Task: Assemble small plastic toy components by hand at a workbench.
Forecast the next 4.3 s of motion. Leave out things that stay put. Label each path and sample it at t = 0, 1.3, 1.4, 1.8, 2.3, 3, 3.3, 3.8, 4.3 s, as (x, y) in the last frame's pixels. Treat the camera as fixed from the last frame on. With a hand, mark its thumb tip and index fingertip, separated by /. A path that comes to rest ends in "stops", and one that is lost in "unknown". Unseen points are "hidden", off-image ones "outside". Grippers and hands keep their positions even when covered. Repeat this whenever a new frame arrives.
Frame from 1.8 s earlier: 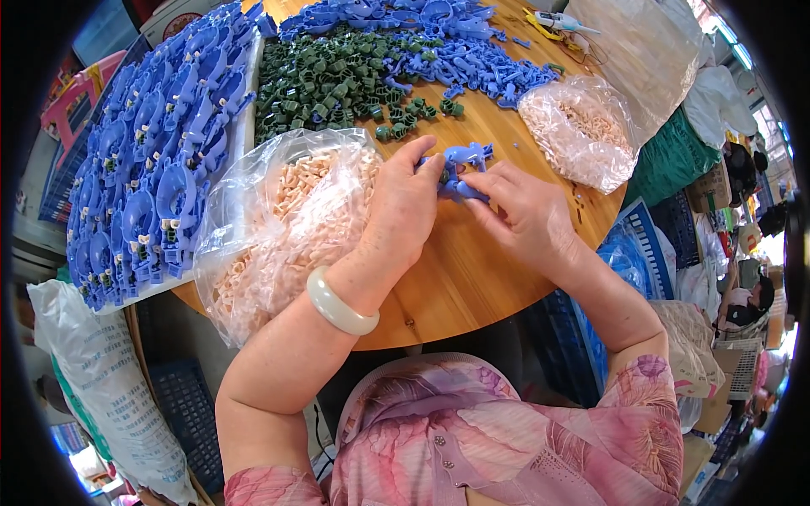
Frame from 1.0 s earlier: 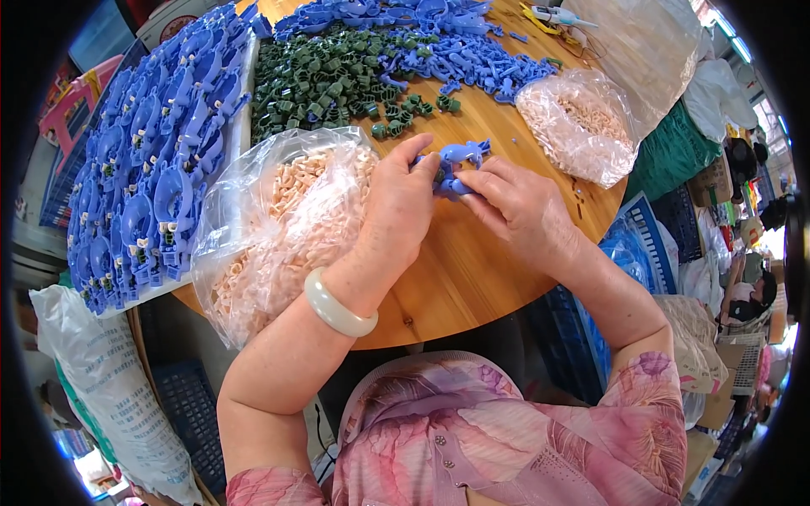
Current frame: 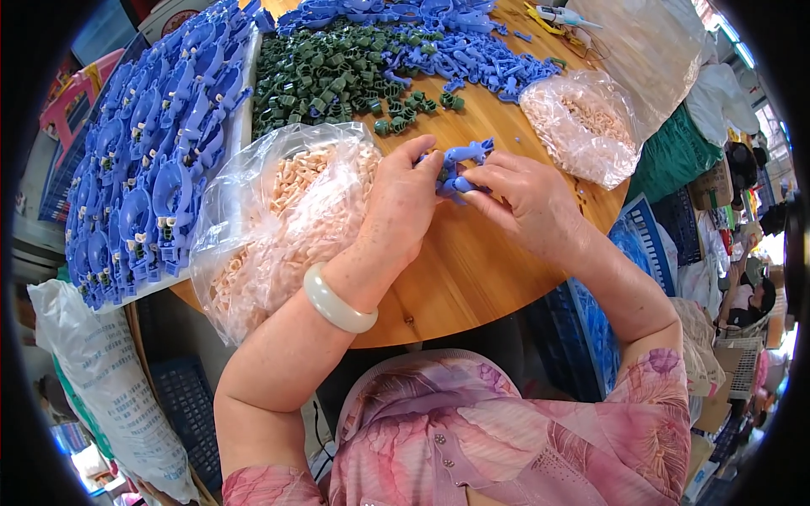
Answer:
blue toy shell with green insert: (457, 170) (476, 162) (477, 162) (476, 162) (472, 168) (468, 168) (465, 172) (461, 176) (463, 181)
small blue plastic part: (464, 185) (481, 219) (479, 224) (496, 185) (482, 183) (475, 187) (469, 188) stops
left hand: (438, 149)/(437, 143) (448, 150)/(456, 129) (443, 144)/(447, 126) (448, 144)/(451, 128) (450, 148)/(454, 136) (449, 150)/(452, 135) (443, 157)/(443, 142) (440, 150)/(450, 148) (441, 152)/(450, 152)
right hand: (475, 196)/(471, 186) (486, 235)/(476, 202) (485, 239)/(475, 210) (503, 199)/(500, 175) (496, 194)/(490, 172) (498, 196)/(485, 176) (495, 201)/(478, 177) (490, 194)/(475, 171) (487, 200)/(474, 181)

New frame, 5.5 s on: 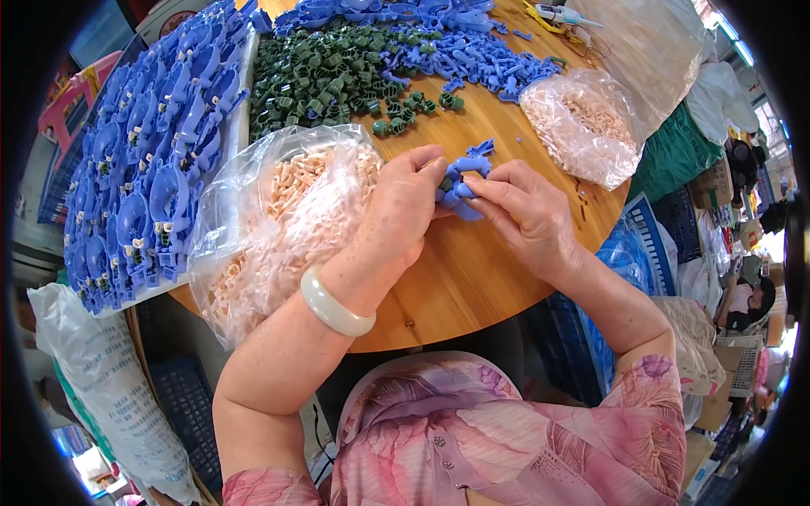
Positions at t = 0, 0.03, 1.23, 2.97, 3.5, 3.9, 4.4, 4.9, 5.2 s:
blue toy shell with green insert: (462, 185) (463, 184) (466, 171) (241, 57) (72, 132) (80, 150) (85, 156) hidden hidden
left hand: (441, 156)/(442, 153) (441, 156)/(441, 153) (441, 144)/(444, 133) (215, 93)/(205, 64) (65, 142)/(54, 147) (76, 161)/(63, 164) (82, 172)/(69, 172) (74, 141)/(69, 134) (247, 65)/(254, 40)
right hand: (479, 203)/(473, 187) (480, 204)/(473, 186) (513, 184)/(507, 161) (521, 168)/(511, 140) (523, 159)/(516, 152) (520, 156)/(514, 154) (519, 156)/(513, 152) (517, 159)/(509, 153) (517, 150)/(512, 142)

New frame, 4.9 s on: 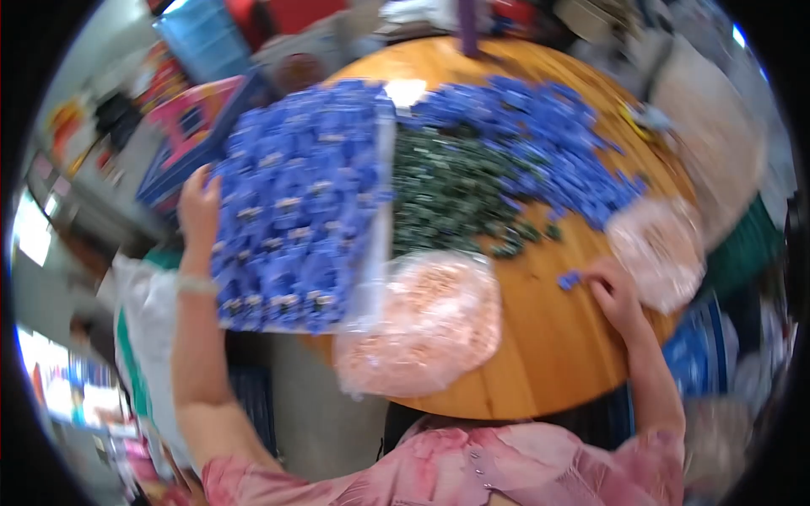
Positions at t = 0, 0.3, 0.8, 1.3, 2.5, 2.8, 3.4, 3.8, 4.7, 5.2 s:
bunch of blue toy shells: (513, 108) (513, 108) (513, 108) (513, 108) (546, 185) (554, 184) (583, 199) (585, 200) (577, 210) (555, 216)
left hand: (215, 177)/(208, 167) (403, 190)/(409, 169) (501, 291)/(519, 268) (434, 80)/(413, 88) (528, 186)/(512, 156) (525, 200)/(512, 155) (555, 219)/(554, 185) (564, 220)/(560, 188) (561, 192)/(558, 197) (564, 200)/(555, 195)
right hand: (595, 282)/(589, 277) (596, 274)/(593, 267) (569, 226)/(572, 210) (584, 106)/(592, 114) (568, 164)/(569, 154) (600, 157)/(602, 146) (627, 170)/(628, 156) (626, 168)/(627, 160) (601, 216)/(603, 196) (613, 211)/(608, 201)

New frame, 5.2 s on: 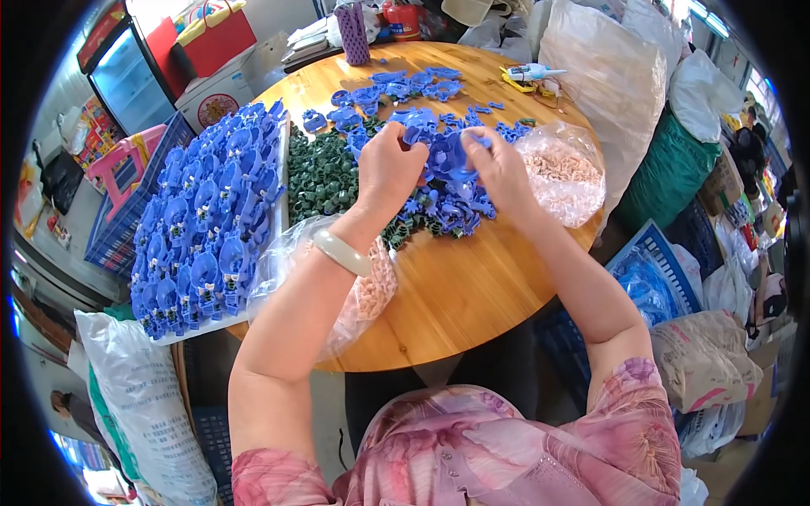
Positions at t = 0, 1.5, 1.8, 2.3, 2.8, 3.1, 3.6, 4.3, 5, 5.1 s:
blue toy shell with round opening: (443, 154) (458, 224) (435, 217) (405, 218) (426, 225) (431, 226) (426, 225) (427, 223) (430, 274) (437, 273)
small dark green plastic part: hidden hidden hidden (454, 234) (448, 241) (436, 253) (429, 251) (430, 252) hidden hidden
left hand: (420, 146)/(415, 146) (441, 202)/(463, 215) (410, 210)/(440, 207) (377, 212)/(409, 206) (407, 229)/(424, 213) (408, 230)/(428, 213) (404, 231)/(424, 214) (405, 229)/(427, 212) (417, 235)/(423, 222) (419, 231)/(429, 226)
right hand: (466, 138)/(467, 136) (457, 184)/(450, 200) (460, 190)/(453, 197) (462, 239)/(453, 226) (456, 246)/(452, 233) (446, 262)/(438, 244) (451, 260)/(442, 240) (447, 270)/(438, 251) (336, 260)/(328, 262) (330, 269)/(333, 267)

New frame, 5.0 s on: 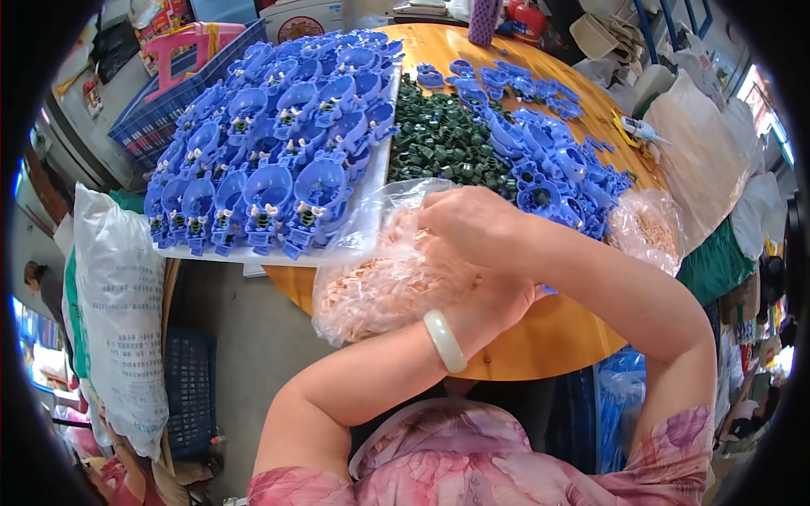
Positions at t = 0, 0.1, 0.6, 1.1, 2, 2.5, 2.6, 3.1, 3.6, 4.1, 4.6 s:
blue toy shell with round opening: (544, 290) (548, 291) (550, 287) (556, 261) (573, 253) (581, 258) (583, 261) (586, 264) (582, 263) (571, 259) (571, 262)
small dark green plastic part: hidden hidden hidden (555, 261) (569, 285) (571, 294) hidden hidden hidden (570, 289) (569, 291)
tiny peach plastic part: hidden hidden hidden (531, 226) (572, 268) (575, 279) (576, 284) (574, 290) (576, 289) (563, 281) (564, 281)
left hand: (547, 246)/(556, 235) (547, 242)/(557, 241) (543, 238)/(557, 238) (545, 233)/(558, 230) (561, 254)/(571, 239) (574, 281)/(574, 235) (576, 285)/(572, 237) (581, 303)/(579, 236) (576, 300)/(573, 233) (567, 282)/(569, 243) (566, 277)/(569, 247)
right hand: (445, 235)/(430, 233) (429, 241)/(430, 239) (427, 242)/(431, 228) (539, 220)/(528, 209) (582, 280)/(584, 274) (583, 295)/(586, 289) (585, 297)/(589, 291) (581, 298)/(584, 292) (581, 297)/(586, 290) (640, 229)/(635, 227) (636, 225)/(634, 221)

